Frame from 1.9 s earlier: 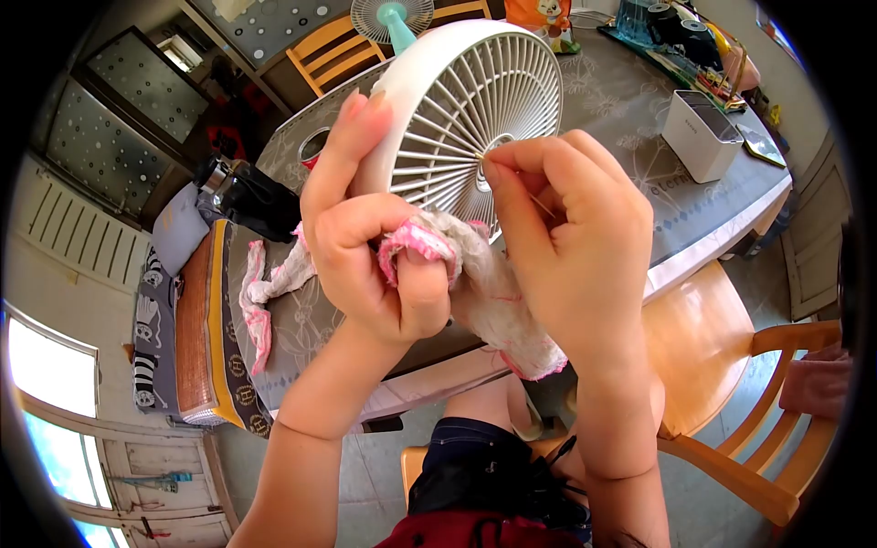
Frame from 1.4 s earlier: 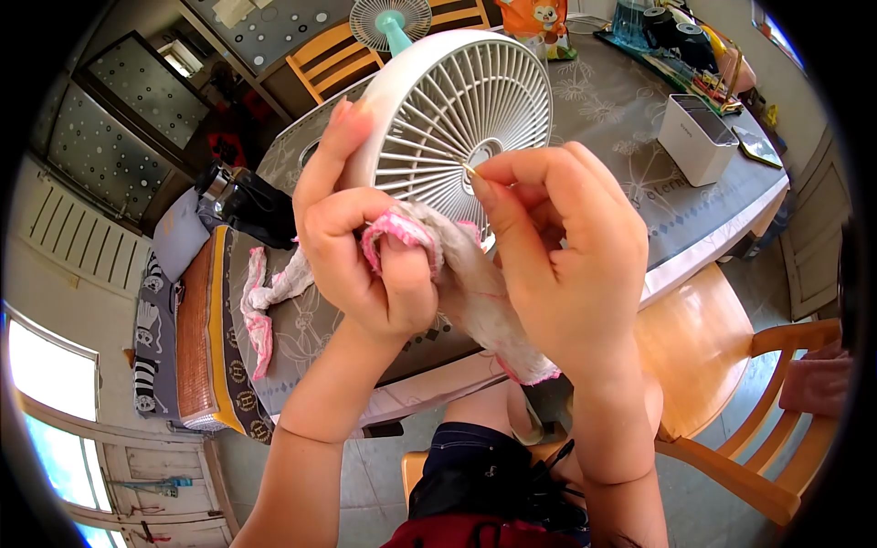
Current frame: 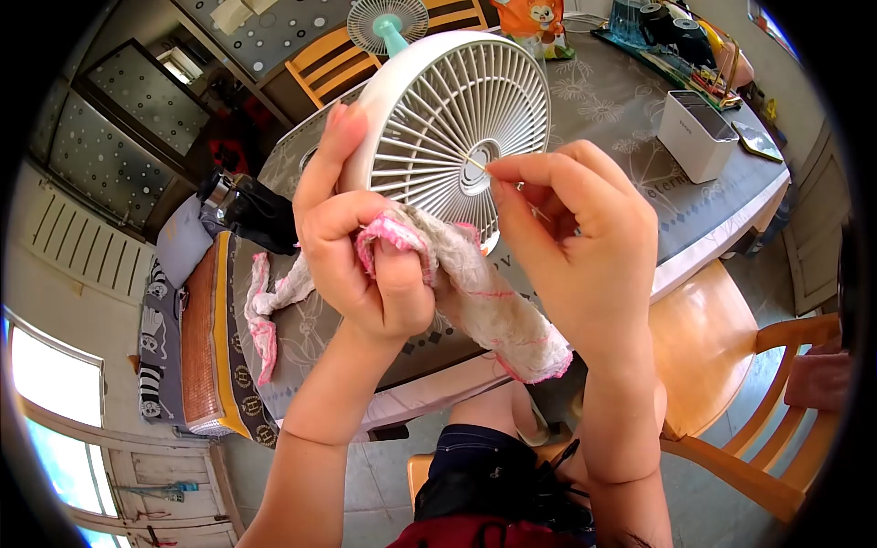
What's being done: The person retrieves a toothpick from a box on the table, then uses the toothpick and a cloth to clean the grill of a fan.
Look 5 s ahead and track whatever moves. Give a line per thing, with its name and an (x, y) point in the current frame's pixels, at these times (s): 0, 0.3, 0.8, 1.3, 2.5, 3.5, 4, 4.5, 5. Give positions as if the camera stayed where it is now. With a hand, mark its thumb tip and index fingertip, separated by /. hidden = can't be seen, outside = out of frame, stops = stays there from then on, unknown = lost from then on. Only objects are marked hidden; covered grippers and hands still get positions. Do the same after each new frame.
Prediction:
white desk fan: (452, 134) (450, 134) (458, 132) (448, 133) (441, 160) (396, 159) stops
white cloth with pink edging: (469, 288) (469, 287) (475, 290) (467, 280) (437, 297) (373, 288) stops
wooden toothpick: (482, 167) (476, 162) (471, 160) (478, 154) (588, 150) (433, 179) (435, 174) (424, 165) (435, 180)
left hand: (383, 223)/(377, 191) (390, 224)/(382, 194) (398, 232)/(388, 200) (386, 217)/(376, 187) (319, 221)/(325, 192) (294, 222)/(293, 195) stops
right hand: (510, 182)/(505, 169) (499, 182)/(499, 170) (493, 171)/(493, 166) (497, 171)/(496, 159) (591, 163)/(591, 159) (445, 206)/(456, 193) (436, 190)/(438, 184) (420, 189)/(427, 179) (433, 205)/(437, 188)

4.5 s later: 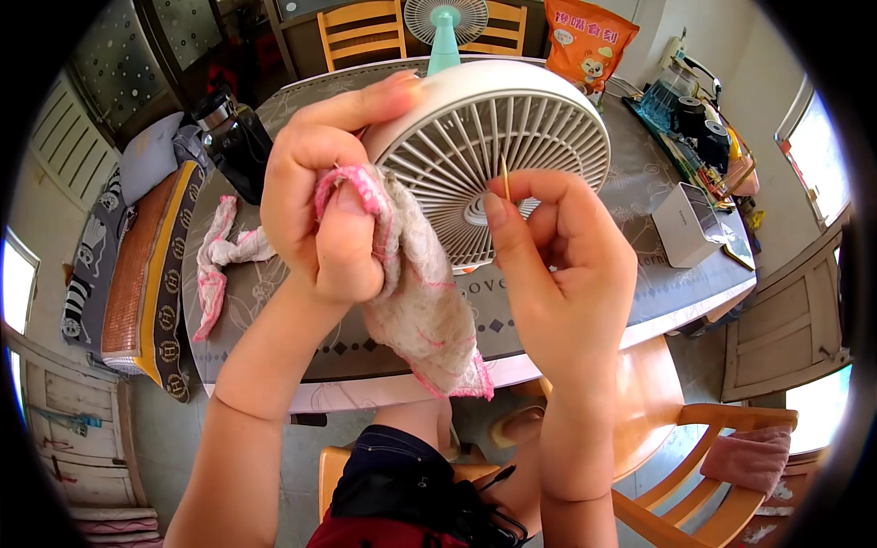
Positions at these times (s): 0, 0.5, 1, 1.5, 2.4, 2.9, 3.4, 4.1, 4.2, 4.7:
white desk fan: (491, 162) (490, 167) (488, 163) (494, 166) (493, 167) (500, 169) (493, 176) (501, 185) (493, 180) (488, 174)
white cloth with pink edging: (417, 282) (416, 289) (412, 287) (422, 287) (420, 291) (445, 307) (431, 303) (418, 305) (412, 305) (410, 277)
wooden toothpick: (506, 182) (503, 199) (525, 179) (507, 193) (611, 156) (660, 172) (614, 193) hidden hidden hidden
left hand: (347, 183)/(360, 149) (353, 181)/(365, 153) (350, 185)/(363, 158) (350, 181)/(365, 153) (355, 189)/(367, 164) (340, 179)/(348, 147) (319, 159)/(331, 132) (311, 157)/(366, 124) (293, 152)/(358, 120) (303, 144)/(328, 118)
right hand: (492, 203)/(503, 197) (492, 222)/(502, 207) (505, 192)/(515, 186) (499, 210)/(500, 199) (575, 178)/(592, 154) (652, 172)/(653, 141) (575, 201)/(598, 169) (599, 241)/(584, 216) (588, 229)/(571, 208) (565, 302)/(588, 279)

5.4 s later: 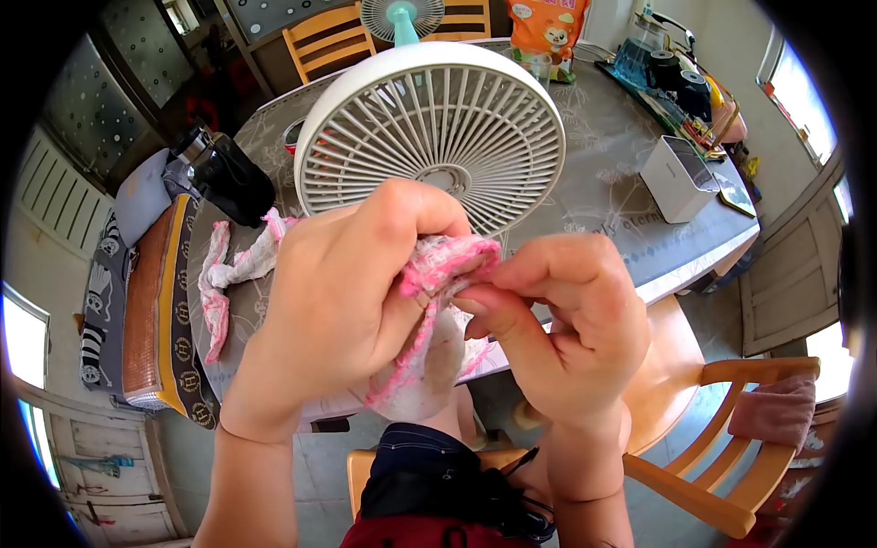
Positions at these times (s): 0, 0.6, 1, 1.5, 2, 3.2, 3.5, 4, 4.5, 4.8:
white desk fan: (432, 148) (432, 148) (430, 149) (430, 151) (430, 152) (444, 154) stops
white cloth with pink edging: (430, 322) (356, 232) (364, 233) (366, 233) (368, 233) (374, 236) stops
wooden toothpick: (459, 290) (542, 209) (554, 189) (562, 176) (544, 178) (532, 179) (533, 175) (528, 174) (539, 171) (526, 171)
left hand: (459, 249)/(442, 227) (290, 101)/(273, 92) (298, 121)/(299, 103) (284, 128)/(308, 109) (285, 131)/(305, 114) unknown
right hand: (471, 281)/(502, 269) (517, 198)/(531, 186) (516, 181)/(523, 163) (548, 167)/(552, 144) (531, 162)/(533, 152) (518, 168)/(521, 155) (518, 169)/(520, 151) (509, 169)/(509, 154) (520, 168)/(521, 151) (509, 168)/(507, 153)

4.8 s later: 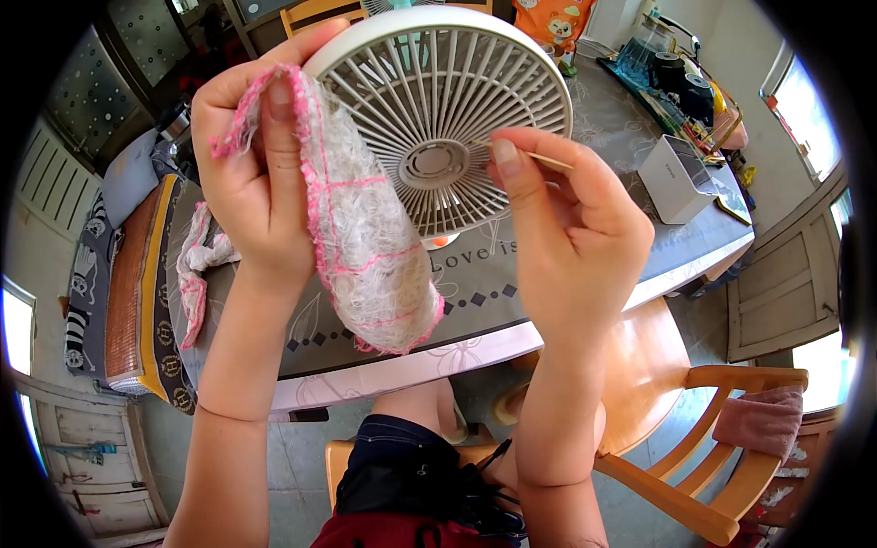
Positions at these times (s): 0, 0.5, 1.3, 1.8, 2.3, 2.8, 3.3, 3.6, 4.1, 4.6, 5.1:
wooden toothpick: (526, 153) (543, 156) (578, 157) (582, 157) (583, 157) (569, 162) (569, 154) (562, 154) (540, 153) (560, 156) (350, 191)
left hand: (264, 85)/(289, 70) (259, 88)/(282, 69) (260, 90)/(291, 72) (279, 88)/(293, 69) (294, 87)/(294, 67) (301, 81)/(299, 59) (295, 77)/(302, 58) (291, 79)/(304, 60) unknown
right hand: (508, 149)/(506, 133) (533, 147)/(525, 138) (562, 145)/(566, 130) (559, 146)/(566, 133) (559, 145)/(568, 135) (546, 149)/(560, 141) (542, 148)/(551, 138) (536, 145)/(541, 130) (521, 147)/(518, 135) (552, 146)/(542, 133) (366, 228)/(345, 163)

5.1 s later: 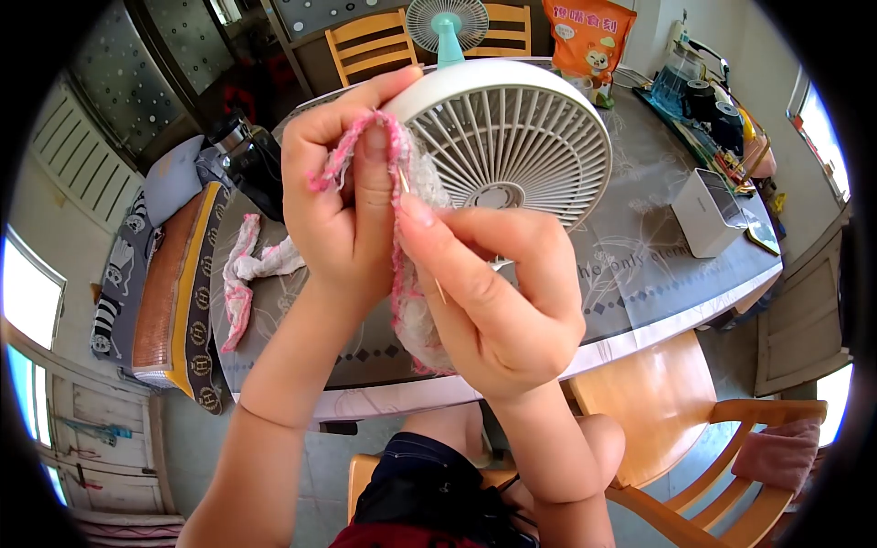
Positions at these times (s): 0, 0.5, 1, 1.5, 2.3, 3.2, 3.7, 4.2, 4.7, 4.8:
white desk fan: (496, 164) (495, 166) (501, 184) (504, 185) (506, 177) (512, 177) (508, 172) (509, 164) stops
white cloth with pink edging: (411, 247) (429, 251) (437, 264) (444, 268) (450, 260) (452, 259) (446, 253) (429, 254) (442, 255) (441, 258)
wooden toothpick: (419, 227) (576, 233) (594, 222) (603, 210) (591, 200) (578, 205) (585, 212) (557, 225) (520, 241) (492, 232)
left hand: (376, 123)/(369, 107) (376, 129)/(368, 111) (391, 155)/(390, 135) (418, 169)/(406, 135) (427, 161)/(410, 127) (432, 152)/(406, 125) (400, 132)/(387, 105) (409, 139)/(392, 115) stops
right hand: (429, 259)/(420, 205) (535, 222)/(568, 200) (568, 211)/(587, 191) (598, 195)/(598, 167) (587, 184)/(589, 161) (560, 193)/(573, 181) (576, 205)/(575, 182) (450, 257)/(442, 209) (486, 253)/(504, 210) (487, 235)/(476, 200)

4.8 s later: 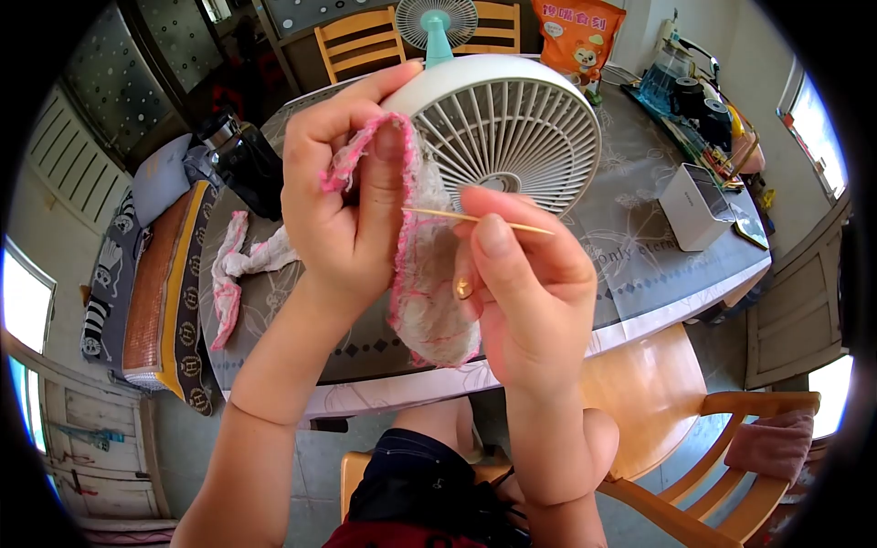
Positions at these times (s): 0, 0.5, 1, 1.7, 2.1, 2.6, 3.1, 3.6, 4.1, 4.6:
white desk fan: (491, 156) (491, 155) (487, 162) (509, 169) (510, 167) (510, 164) (497, 157) (497, 157) (490, 152) (500, 161)
white cloth with pink edging: (429, 247) (431, 244) (428, 243) (453, 250) (453, 249) (454, 249) (441, 238) (427, 245) stops
wooden toothpick: (480, 221) (509, 199) (553, 214) (547, 221) (547, 218) (561, 204) (551, 220) (468, 225) (475, 262) hidden
left hand: (394, 127)/(376, 105) (393, 127)/(375, 105) (391, 131)/(375, 106) (421, 143)/(394, 115) (420, 141)/(392, 112) (416, 136)/(391, 109) (394, 124)/(379, 97) (404, 132)/(383, 108) (394, 120)/(374, 101) (398, 123)/(377, 101)
right hand: (475, 223)/(464, 190) (521, 194)/(498, 184) (533, 204)/(552, 189) (529, 198)/(548, 198) (528, 197)/(546, 203) (546, 178)/(563, 186) (528, 198)/(548, 202) (451, 253)/(461, 210) (454, 252)/(466, 228) (444, 274)/(460, 249)

